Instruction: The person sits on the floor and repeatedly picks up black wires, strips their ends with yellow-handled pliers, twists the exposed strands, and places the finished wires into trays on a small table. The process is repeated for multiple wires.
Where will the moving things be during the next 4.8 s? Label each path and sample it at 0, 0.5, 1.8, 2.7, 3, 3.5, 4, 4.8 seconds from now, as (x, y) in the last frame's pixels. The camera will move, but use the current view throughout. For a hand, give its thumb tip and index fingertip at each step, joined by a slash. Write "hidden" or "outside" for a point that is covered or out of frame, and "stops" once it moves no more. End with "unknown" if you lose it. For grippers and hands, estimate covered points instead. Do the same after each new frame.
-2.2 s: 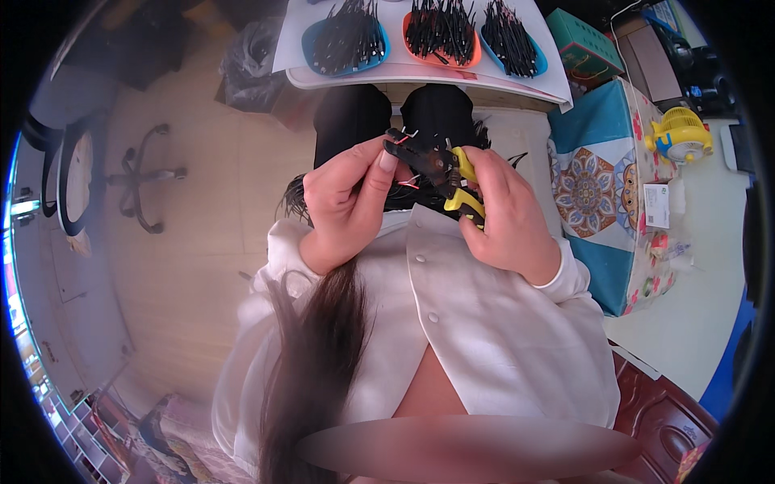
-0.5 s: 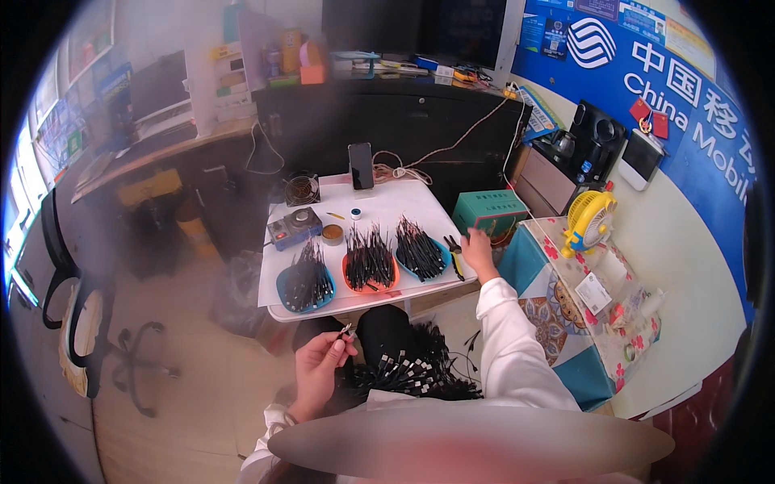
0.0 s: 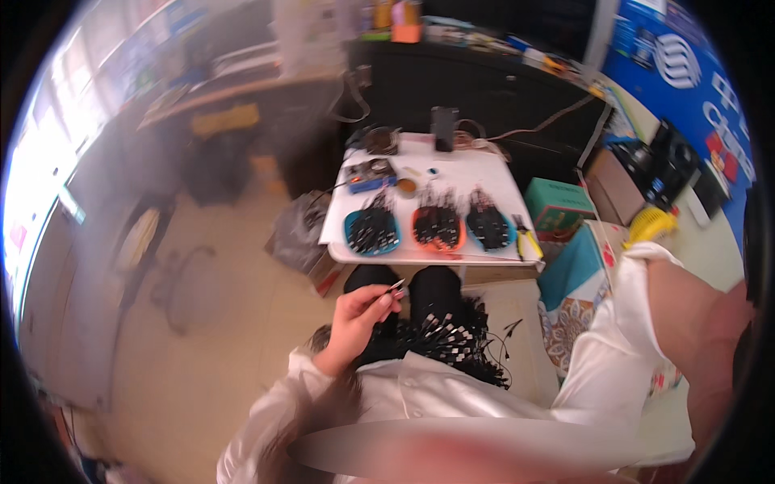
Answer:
bunch of short black cables: (387, 293) (369, 283) (397, 297) (395, 295) (393, 295) (393, 295) (367, 293) (314, 333)
left hand: (388, 298)/(398, 294) (368, 286)/(379, 280) (394, 299)/(404, 292) (393, 297)/(401, 290) (392, 298)/(401, 293) (389, 298)/(401, 296) (356, 295)/(366, 296) (300, 301)/(312, 299)

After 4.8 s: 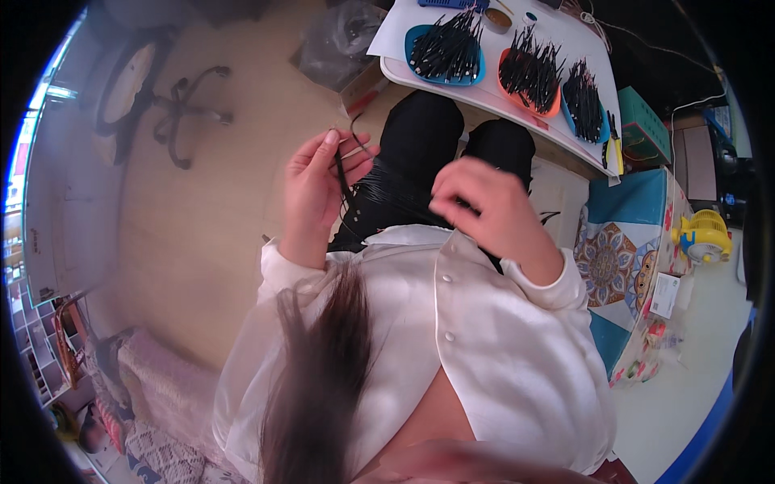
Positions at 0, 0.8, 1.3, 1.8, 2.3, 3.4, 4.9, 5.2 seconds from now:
bunch of short black cables: (343, 179) (425, 142) (449, 125) (456, 131) (476, 149) (481, 191) stops
long black USB cable: (412, 197) (451, 122) (460, 124) (464, 133) hidden hidden hidden hidden
left hand: (328, 133)/(347, 131) (425, 127)/(442, 124) (454, 126)/(461, 122) (455, 128)/(466, 135) (474, 149)/(486, 158) (486, 189)/(494, 202) (489, 184)/(498, 196) (485, 180)/(493, 190)
right hand: (441, 206)/(450, 198) (477, 107)/(465, 107) (474, 129)/(475, 128) (477, 147)/(488, 140) (490, 154)/(495, 147) (499, 174)/(491, 180) (506, 177)/(487, 163) (499, 177)/(482, 164)

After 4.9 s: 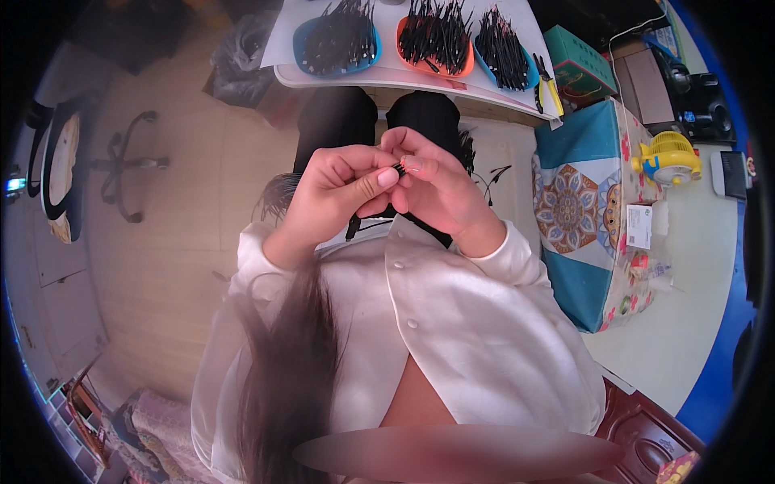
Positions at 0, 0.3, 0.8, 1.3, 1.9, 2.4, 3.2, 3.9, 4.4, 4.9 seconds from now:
bunch of short black cables: (392, 175) (389, 171) (386, 171) (373, 174) (392, 176) (386, 179) (368, 196) (369, 194) (369, 183) (390, 182)
left hand: (393, 170)/(408, 178) (390, 166)/(402, 173) (391, 162)/(395, 176) (374, 167)/(380, 179) (372, 180)/(391, 175) (385, 179)/(388, 178) (355, 181)/(368, 195) (362, 185)/(376, 193) (367, 176)/(380, 180) (389, 184)/(400, 182)
right hand: (411, 156)/(390, 147) (405, 158)/(386, 148) (388, 150)/(412, 163) (411, 184)/(401, 151) (410, 183)/(411, 178) (410, 189)/(411, 171) (407, 172)/(412, 158) (399, 193)/(407, 177) (402, 191)/(397, 181) (414, 182)/(417, 177)

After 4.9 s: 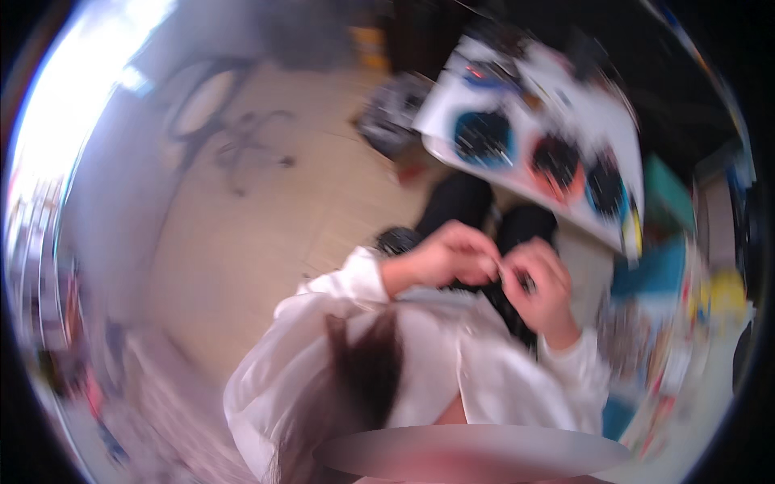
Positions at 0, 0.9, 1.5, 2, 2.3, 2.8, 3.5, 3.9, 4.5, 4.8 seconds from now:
bunch of short black cables: (490, 264) (488, 265) (487, 244) (475, 229) (488, 230) (509, 117) (501, 89) (500, 92) (467, 59) (460, 62)
left hand: (489, 265)/(497, 266) (483, 260)/(493, 261) (486, 246)/(488, 246) (473, 221)/(480, 229) (485, 226)/(490, 233) (519, 113)/(520, 111) (509, 89)/(512, 92) (504, 90)/(508, 92) (486, 58)/(489, 55) (478, 61)/(481, 58)
right hand: (507, 270)/(512, 267) (509, 270)/(520, 259) (503, 255)/(511, 240) (504, 249)/(510, 226) (501, 236)/(510, 229) (526, 200)/(523, 196) (498, 220)/(501, 220) stops

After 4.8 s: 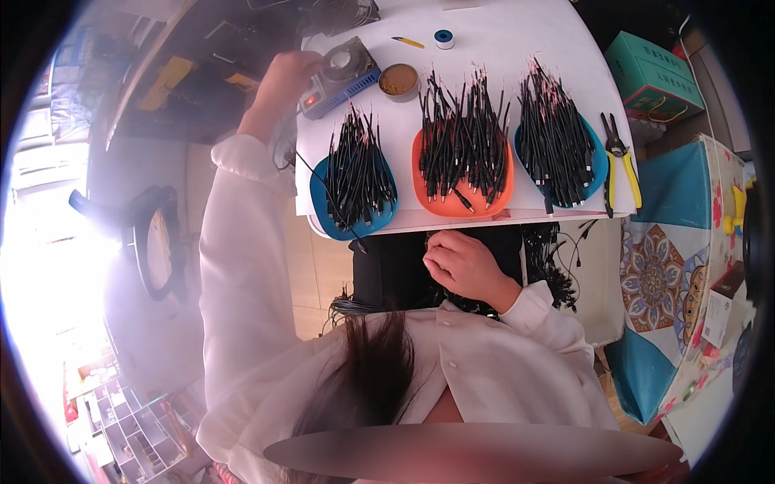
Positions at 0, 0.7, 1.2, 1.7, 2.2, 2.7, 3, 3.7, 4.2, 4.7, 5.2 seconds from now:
bunch of short black cables: (300, 85) (288, 82) (495, 155) (594, 221) (587, 229) stops
short black cable: hidden hidden hidden hidden hidden (320, 160) (328, 221) (408, 239) (423, 241) (397, 277) (381, 318)
short black cable: hidden hidden hidden hidden hidden hidden (469, 126) (413, 253) (430, 242) (404, 278) (387, 320)
short black cable: hidden hidden hidden hidden hidden hidden hidden hidden hidden (558, 159) (400, 306)
left hand: (317, 67)/(319, 60) (299, 67)/(300, 59) (512, 444)/(601, 347) (382, 285)/(389, 269) (369, 144)/(358, 143) (316, 135)/(314, 134) (306, 200)/(317, 187) (397, 212)/(411, 205) (421, 234)/(431, 235) (396, 265)/(405, 259) (365, 299)/(379, 286)
right hand: (430, 264)/(434, 261) (433, 265)/(435, 261) (521, 389)/(537, 345) (587, 248)/(589, 250) (484, 203)/(494, 205) (448, 141)/(473, 140) (458, 127)/(477, 131) (438, 251)/(447, 247) (534, 153)/(551, 161) (564, 147)/(575, 152) (427, 328)/(440, 332)

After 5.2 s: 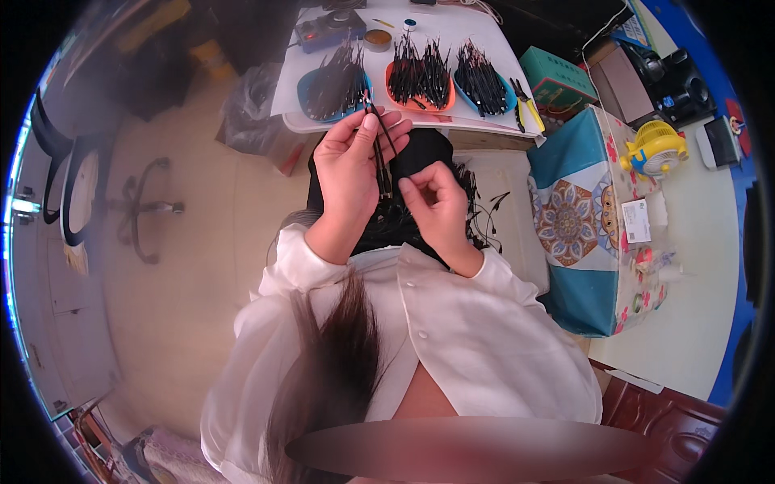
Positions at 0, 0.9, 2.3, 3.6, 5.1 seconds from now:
short black cable: (374, 145) (380, 148) (387, 167) (391, 180) (379, 185)
short black cable: (379, 148) (389, 148) (390, 167) (395, 179) (381, 185)
short black cable: (389, 140) (396, 152) (394, 168) (398, 179) (383, 185)
left hand: (368, 117)/(380, 110) (383, 151)/(393, 144) (384, 171)/(394, 164) (391, 192)/(398, 177) (374, 188)/(382, 183)
right hand: (403, 181)/(415, 186) (411, 141)/(406, 141) (404, 160)/(400, 153) (410, 166)/(402, 163) (386, 167)/(376, 169)

